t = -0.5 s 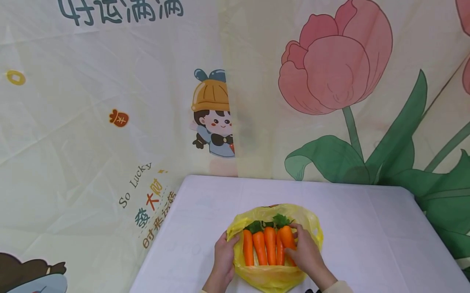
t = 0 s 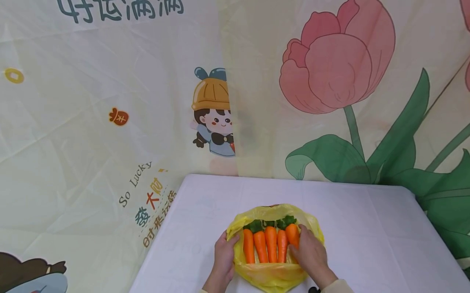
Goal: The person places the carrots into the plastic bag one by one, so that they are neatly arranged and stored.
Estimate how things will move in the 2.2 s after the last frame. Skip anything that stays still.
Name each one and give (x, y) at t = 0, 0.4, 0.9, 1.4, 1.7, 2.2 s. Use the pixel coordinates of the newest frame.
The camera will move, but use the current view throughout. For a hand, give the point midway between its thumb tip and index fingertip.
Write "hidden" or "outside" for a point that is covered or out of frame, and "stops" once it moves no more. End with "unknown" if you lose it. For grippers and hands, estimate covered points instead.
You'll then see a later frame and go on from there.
right hand: (282, 233) (282, 237) stops

